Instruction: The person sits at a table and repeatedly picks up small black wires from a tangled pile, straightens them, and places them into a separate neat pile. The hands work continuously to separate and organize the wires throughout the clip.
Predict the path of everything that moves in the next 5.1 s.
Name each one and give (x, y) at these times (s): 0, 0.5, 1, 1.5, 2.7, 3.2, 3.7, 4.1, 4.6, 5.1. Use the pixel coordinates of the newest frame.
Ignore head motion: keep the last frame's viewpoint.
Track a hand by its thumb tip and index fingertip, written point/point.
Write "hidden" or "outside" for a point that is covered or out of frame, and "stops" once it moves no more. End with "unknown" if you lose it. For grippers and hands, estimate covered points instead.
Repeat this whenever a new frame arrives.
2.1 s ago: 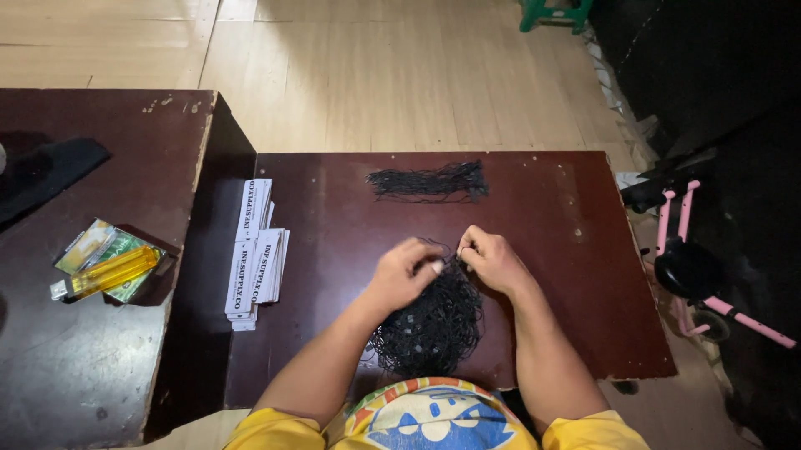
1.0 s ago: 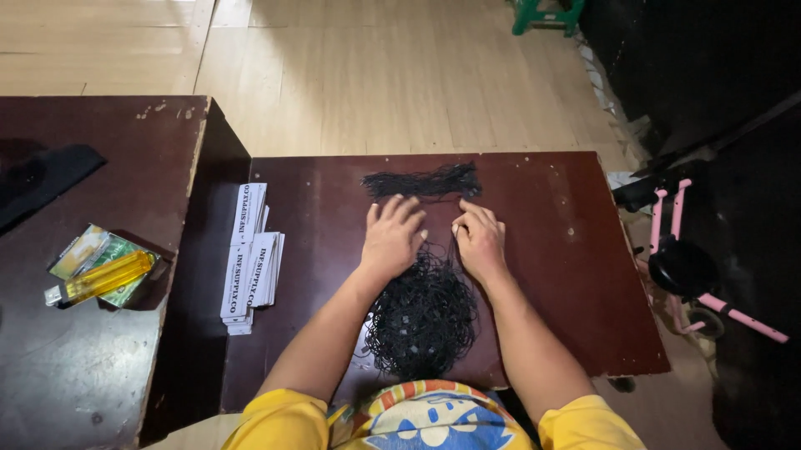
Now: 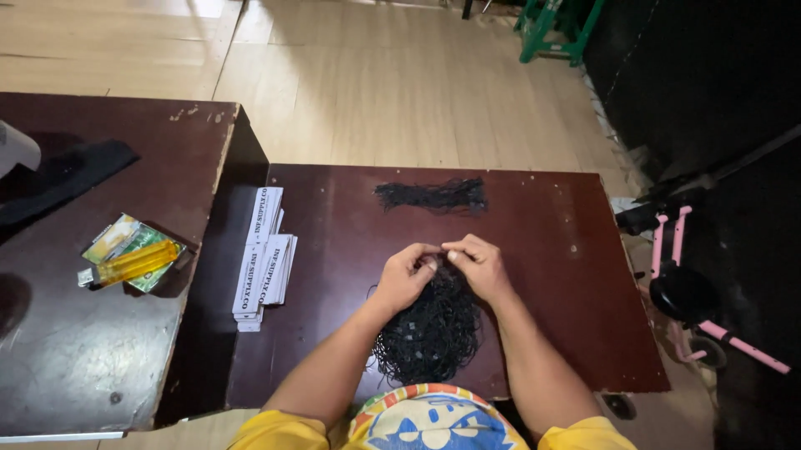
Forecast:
thin black wire: hidden hidden (456, 254) (455, 238) (429, 229) (428, 230) (433, 227) (433, 221) (432, 218) (431, 214)
left hand: (436, 266)/(441, 251) (438, 275)/(443, 258) (430, 272)/(433, 267) (415, 254)/(418, 254) (368, 232)/(368, 223) (378, 242)/(379, 230) (392, 244)/(383, 225) (397, 242)/(383, 220) (404, 245)/(384, 217) (405, 250)/(404, 225)
right hand: (449, 253)/(444, 249) (444, 264)/(442, 259) (472, 240)/(472, 241) (495, 229)/(497, 226) (494, 235)/(489, 226) (480, 241)/(472, 234) (482, 242)/(479, 231) (475, 240)/(481, 226) (471, 241)/(482, 222) (458, 244)/(459, 225)

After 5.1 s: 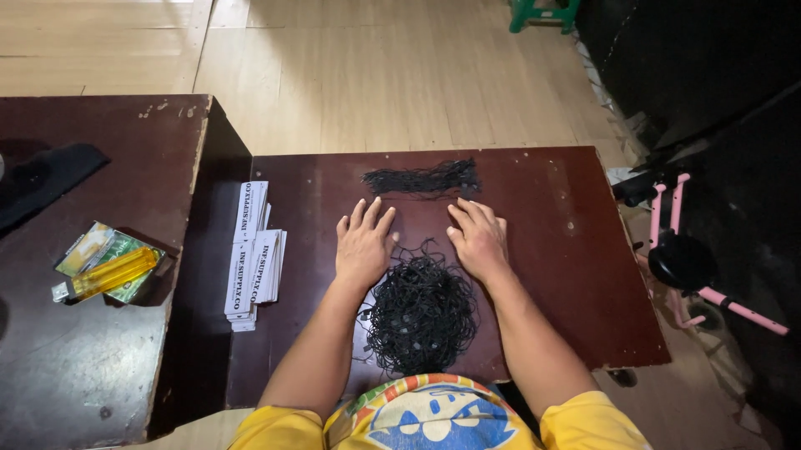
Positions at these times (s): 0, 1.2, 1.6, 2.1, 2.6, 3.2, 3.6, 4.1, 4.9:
left hand: (396, 238)/(393, 212) (404, 242)/(408, 232) stops
right hand: (450, 229)/(450, 209) (449, 260)/(444, 246) (443, 279)/(439, 273) (443, 262)/(438, 249) (448, 276)/(442, 277) (450, 274)/(444, 268) (443, 274)/(428, 271) (443, 270)/(435, 266) (443, 255)/(438, 255)

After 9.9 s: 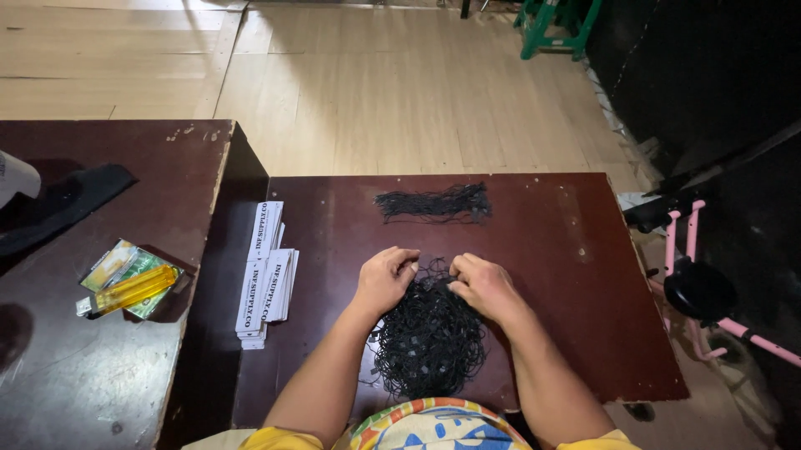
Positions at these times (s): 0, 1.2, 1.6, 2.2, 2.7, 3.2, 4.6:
left hand: (416, 267)/(420, 254) (417, 268)/(420, 254) (416, 267)/(419, 255) (419, 269)/(420, 256) (441, 291)/(446, 285) (446, 297)/(444, 295) (423, 267)/(418, 245)
right hand: (450, 284)/(456, 276) (453, 271)/(452, 265) (458, 268)/(450, 267) (447, 277)/(451, 271) (449, 267)/(451, 267) (436, 275)/(439, 272) (456, 259)/(454, 254)

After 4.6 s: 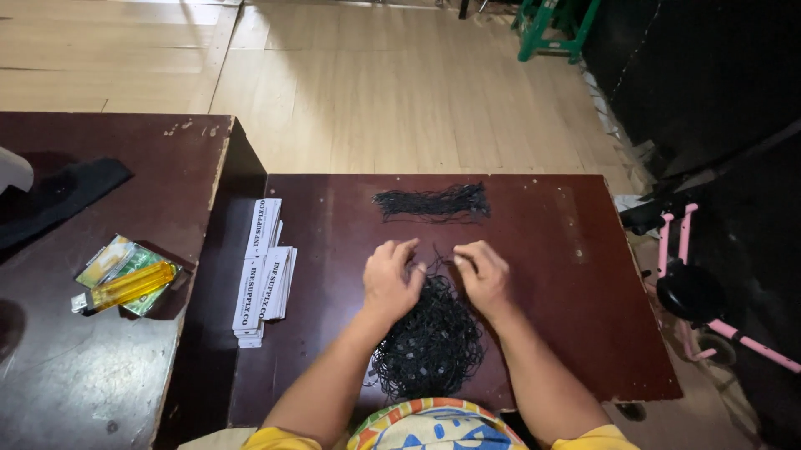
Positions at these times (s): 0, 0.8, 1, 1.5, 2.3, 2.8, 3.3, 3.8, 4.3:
thin black wire: (437, 255) (436, 246) (436, 248) (434, 248) (435, 234) (436, 231) (436, 221) hidden hidden
left hand: (423, 266)/(419, 244) (386, 244)/(387, 245) (388, 248)/(386, 249) (375, 245)/(377, 238) (401, 260)/(388, 235) (421, 261)/(418, 235) (433, 262)/(411, 231) (381, 247)/(391, 234) (422, 280)/(413, 280)
right hand: (456, 258)/(455, 253) (492, 241)/(490, 237) (482, 245)/(483, 240) (492, 246)/(488, 234) (478, 253)/(483, 235) (466, 249)/(463, 235) (448, 258)/(454, 231) (472, 251)/(465, 247) (467, 253)/(461, 248)

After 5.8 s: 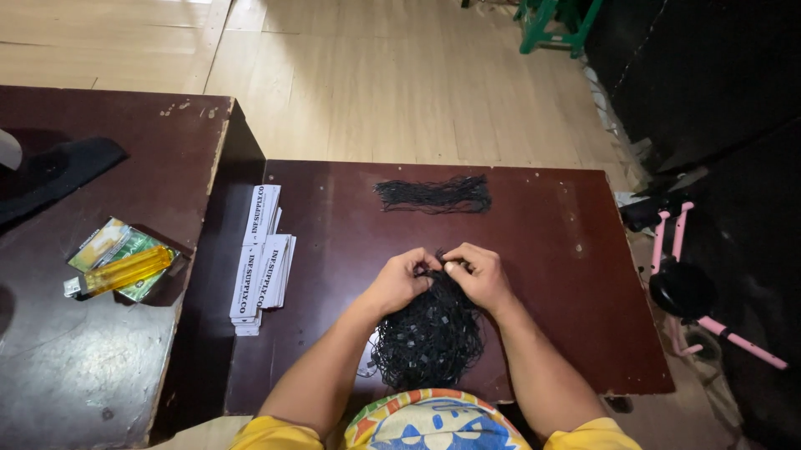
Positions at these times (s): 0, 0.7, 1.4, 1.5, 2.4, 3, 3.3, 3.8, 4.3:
left hand: (431, 284)/(438, 268) (427, 276)/(432, 260) (430, 273)/(431, 261) (430, 272)/(431, 261) (430, 272)/(428, 261) (425, 267)/(423, 256) (439, 278)/(436, 266) (425, 272)/(422, 267) (430, 272)/(426, 279)
right hand: (448, 266)/(444, 261) (446, 275)/(442, 264) (435, 282)/(439, 273) (436, 276)/(439, 273) (434, 278)/(433, 269) (450, 265)/(452, 254) (445, 261)/(445, 266) (465, 252)/(459, 245) (448, 266)/(448, 264)

